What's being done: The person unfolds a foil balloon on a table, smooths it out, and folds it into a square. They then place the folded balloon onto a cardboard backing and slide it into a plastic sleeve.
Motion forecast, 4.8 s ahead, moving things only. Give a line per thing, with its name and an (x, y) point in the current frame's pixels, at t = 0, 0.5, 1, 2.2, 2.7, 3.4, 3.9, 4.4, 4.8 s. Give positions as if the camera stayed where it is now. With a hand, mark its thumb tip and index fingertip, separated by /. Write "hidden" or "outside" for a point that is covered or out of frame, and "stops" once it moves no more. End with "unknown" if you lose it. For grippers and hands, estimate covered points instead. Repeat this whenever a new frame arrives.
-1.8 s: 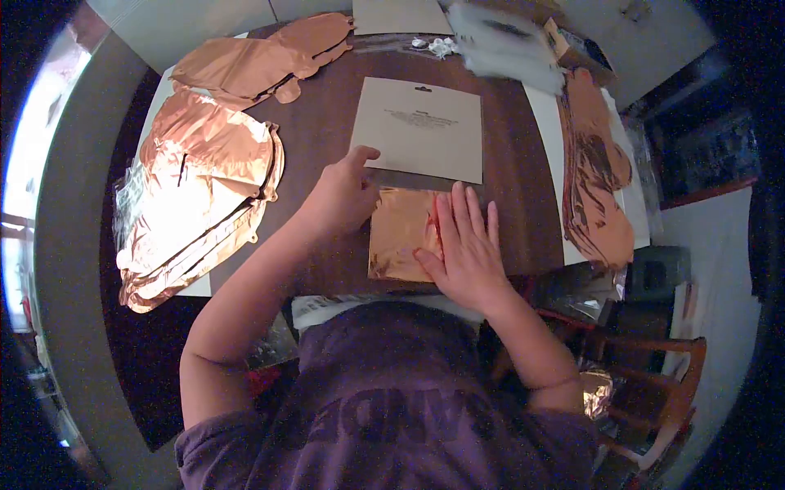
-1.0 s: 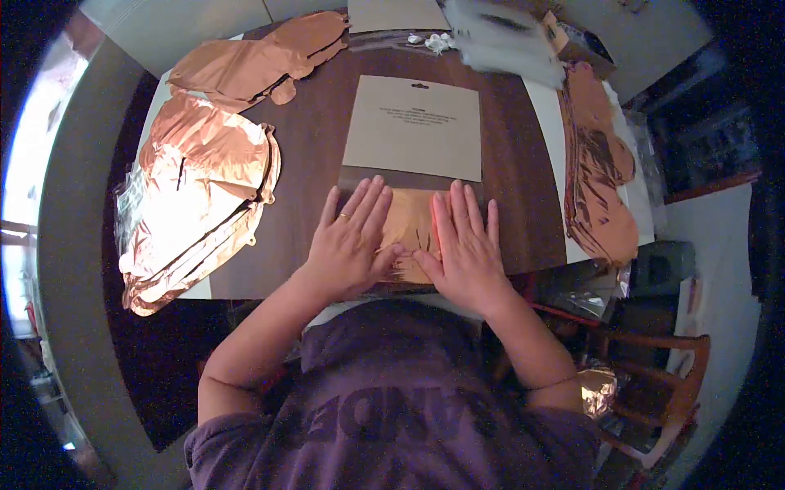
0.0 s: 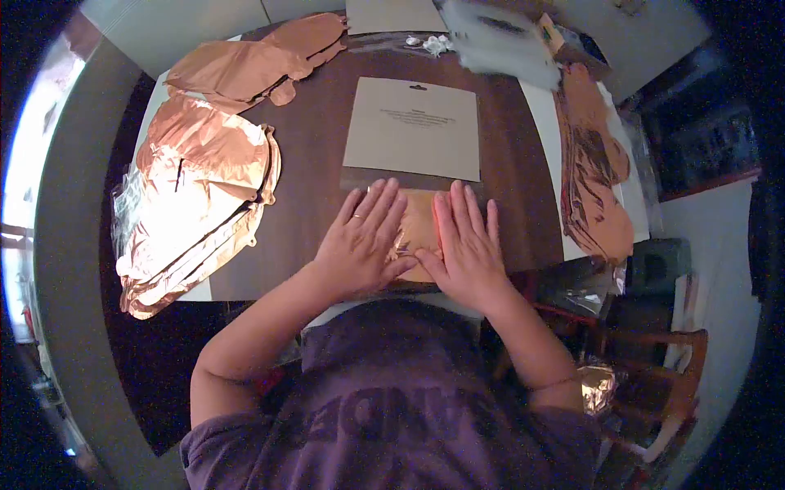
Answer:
left hand: (412, 260)/(400, 197) (361, 264)/(354, 187) (354, 195)/(364, 176) (383, 191)/(375, 201) (384, 200)/(378, 212) (407, 237)/(398, 200) (416, 264)/(400, 201) (402, 272)/(371, 201) (403, 276)/(371, 202)

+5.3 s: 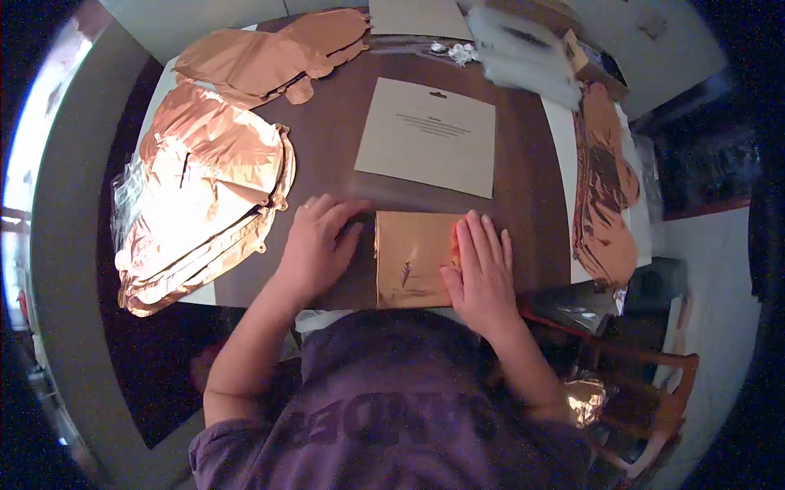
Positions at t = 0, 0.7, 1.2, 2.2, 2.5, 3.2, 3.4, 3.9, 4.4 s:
folded copper foil balloon: (424, 260) (426, 259) (425, 254) (412, 252) (411, 251) (412, 252) (412, 252) (408, 254) (405, 254)
left hand: (356, 229)/(361, 208) (374, 215)/(376, 211) (380, 207)/(382, 203) (380, 207)/(372, 194) (386, 214)/(379, 189) (384, 221)/(382, 170) (378, 224)/(374, 181) (395, 236)/(395, 191) (375, 227)/(382, 191)

